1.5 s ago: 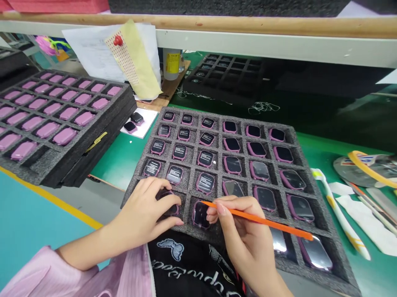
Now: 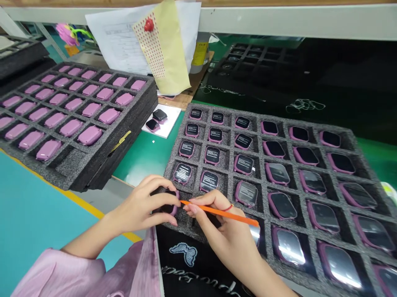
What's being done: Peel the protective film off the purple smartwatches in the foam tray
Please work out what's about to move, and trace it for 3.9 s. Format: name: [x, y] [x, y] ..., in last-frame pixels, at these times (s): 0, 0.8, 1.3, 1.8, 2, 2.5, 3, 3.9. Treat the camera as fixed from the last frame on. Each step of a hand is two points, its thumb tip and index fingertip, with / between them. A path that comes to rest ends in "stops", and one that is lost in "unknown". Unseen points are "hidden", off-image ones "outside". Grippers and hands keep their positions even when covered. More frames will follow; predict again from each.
orange plastic pry stick: [220, 213] [271, 194] [217, 161] [214, 162] [216, 163] [271, 165] [258, 171] [344, 184]
left hand: [178, 221]/[178, 204] [193, 197]/[192, 180] [182, 185]/[182, 175] [184, 186]/[179, 162] [187, 187]/[183, 165] [219, 198]/[218, 182] [213, 194]/[212, 170] [254, 208]/[253, 192]
right hand: [191, 204]/[191, 208] [224, 186]/[220, 186] [195, 161]/[201, 166] [194, 163]/[197, 168] [200, 163]/[201, 167] [240, 160]/[242, 167] [233, 169]/[234, 176] [311, 173]/[294, 182]

